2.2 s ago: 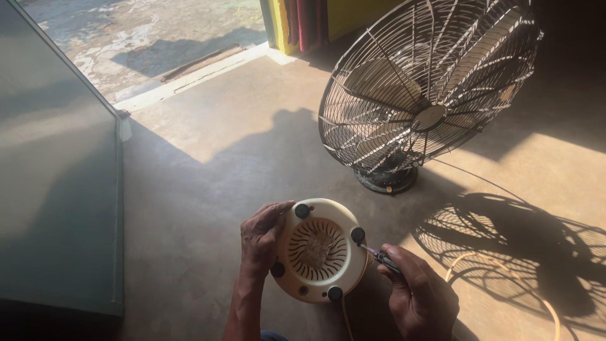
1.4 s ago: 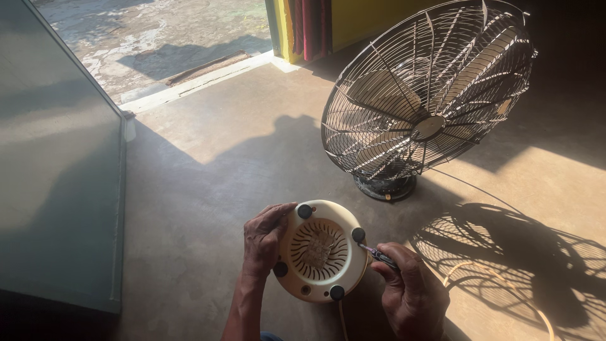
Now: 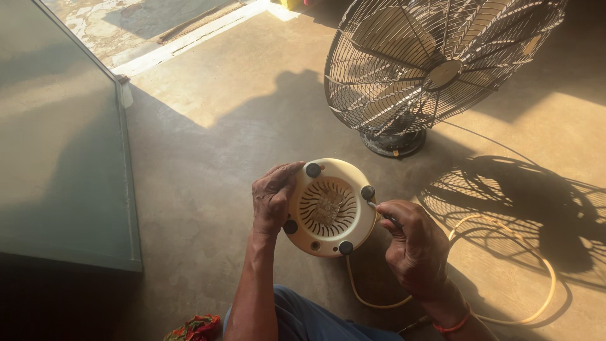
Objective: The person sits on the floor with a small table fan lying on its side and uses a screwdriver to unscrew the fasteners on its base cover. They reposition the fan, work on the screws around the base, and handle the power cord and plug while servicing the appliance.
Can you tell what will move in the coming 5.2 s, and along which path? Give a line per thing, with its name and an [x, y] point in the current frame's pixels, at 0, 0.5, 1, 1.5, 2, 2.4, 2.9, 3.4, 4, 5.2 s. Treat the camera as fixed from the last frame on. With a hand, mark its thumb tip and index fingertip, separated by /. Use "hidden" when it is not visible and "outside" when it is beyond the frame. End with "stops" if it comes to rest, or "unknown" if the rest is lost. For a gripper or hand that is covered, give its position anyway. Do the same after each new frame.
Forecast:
cream round appliance base with cord: [329, 207] [327, 207] [327, 205] [331, 207] [329, 208] [331, 207] [331, 207] [328, 206] [327, 202] [327, 194]
black-handled screwdriver: [384, 214] [388, 211] [389, 210] [386, 213] [385, 217] [386, 214] [381, 212] [409, 211] [419, 216] [357, 185]
left hand: [291, 180]/[301, 162] [289, 181]/[299, 164] [289, 181]/[299, 162] [293, 181]/[303, 163] [291, 183]/[301, 164] [293, 182]/[304, 163] [294, 180]/[304, 163] [288, 183]/[300, 162] [294, 171]/[302, 158] [313, 188]/[309, 164]
right hand: [387, 217]/[385, 204] [381, 216]/[384, 188] [392, 214]/[388, 185] [400, 225]/[384, 191] [374, 220]/[386, 203] [381, 217]/[388, 213] [385, 221]/[386, 221] [413, 216]/[425, 207] [447, 215]/[452, 210] [378, 186]/[381, 185]

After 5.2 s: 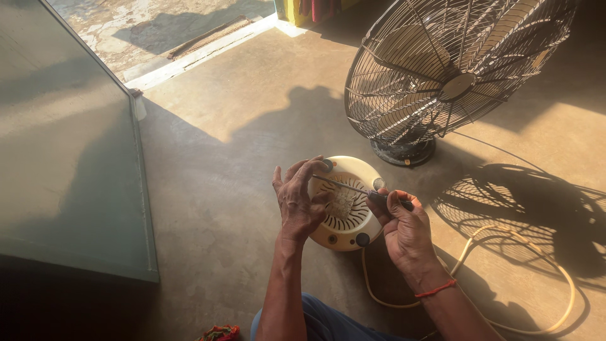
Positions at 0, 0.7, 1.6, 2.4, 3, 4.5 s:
black-handled screwdriver: [372, 194] [353, 208] [351, 214] [353, 221] stops
small yellow tester screwdriver: [429, 335] [429, 335] [437, 246] [425, 191] [409, 196] [404, 194]
left hand: [331, 197]/[327, 174] [314, 183]/[316, 180] [314, 188]/[320, 172] [317, 196]/[324, 187] [318, 197]/[326, 180] [320, 196]/[328, 186]
right hand: [394, 195]/[396, 194] [422, 257]/[422, 266] [433, 257]/[435, 249] [398, 214]/[403, 202] [390, 218]/[395, 209] [392, 223]/[390, 210]

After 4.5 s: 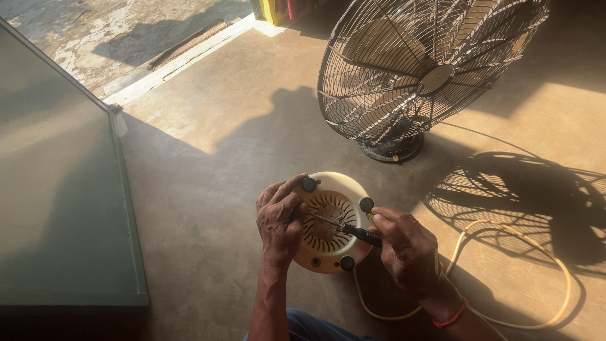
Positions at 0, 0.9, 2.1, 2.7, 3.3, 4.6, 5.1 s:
right hand: [380, 228]/[376, 216] [383, 225]/[375, 219] [382, 227]/[363, 209] [376, 223]/[364, 211] [387, 242]/[368, 225] [377, 221]/[382, 219] [380, 224]/[382, 221]

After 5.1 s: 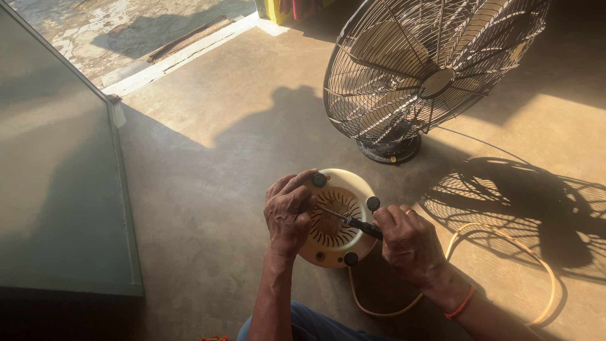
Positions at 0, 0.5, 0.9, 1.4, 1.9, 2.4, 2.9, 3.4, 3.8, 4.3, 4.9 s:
right hand: [378, 221]/[380, 219] [376, 225]/[381, 217] [389, 219]/[388, 217] [381, 222]/[393, 227] [387, 231]/[390, 234] [379, 236]/[392, 235] [379, 229]/[393, 241] [392, 236]/[388, 232] [378, 237]/[388, 221] [384, 231]/[382, 224] [377, 228]/[394, 238]

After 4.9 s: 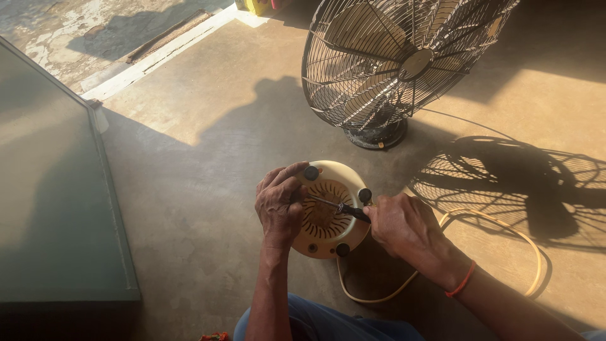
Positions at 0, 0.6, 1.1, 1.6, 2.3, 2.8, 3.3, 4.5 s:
cream round appliance base with cord: [327, 209] [331, 208] [329, 209] [327, 208] [321, 215] [318, 217] [316, 217] [317, 212]
black-handled screwdriver: [344, 208] [347, 207] [346, 208] [344, 207] [338, 215] [334, 216] [332, 216] [334, 210]
small yellow tester screwdriver: [373, 202] hidden hidden [373, 211] [372, 217] [381, 213] [407, 209] hidden
left hand: [303, 188]/[308, 180] [307, 187]/[310, 186] [306, 186]/[312, 182] [303, 185]/[309, 177] [295, 193]/[302, 185] [291, 196]/[298, 189] [289, 196]/[296, 188] [290, 191]/[298, 180]
right hand: [367, 211]/[384, 220] [376, 209]/[380, 215] [382, 213]/[388, 219] [365, 221]/[378, 207] [374, 219]/[374, 209] [395, 215]/[400, 209] [418, 210]/[433, 203] [349, 224]/[351, 211]

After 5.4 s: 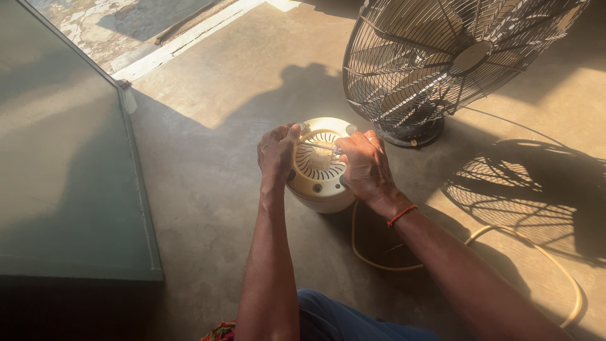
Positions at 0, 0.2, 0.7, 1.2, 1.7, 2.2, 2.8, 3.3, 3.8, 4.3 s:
black-handled screwdriver: [336, 150] [350, 153] [381, 194] [368, 167] [401, 178] [394, 201] [412, 209] [413, 222] [420, 226] [398, 215]
left hand: [295, 126]/[296, 131] [291, 120]/[293, 127] [323, 155]/[333, 141] [364, 158]/[381, 164] [390, 161]/[408, 172] [372, 171]/[391, 182] [394, 175]/[413, 187] [383, 213]/[380, 193] [386, 223]/[386, 213] [400, 206]/[404, 206]
right hand: [343, 158]/[338, 145] [357, 162]/[352, 146] [392, 199]/[378, 197] [391, 189]/[390, 218] [418, 207]/[405, 222] [422, 221]/[420, 250] [430, 233]/[422, 254] [410, 222]/[413, 230] [410, 236]/[422, 239] [408, 244]/[404, 243]

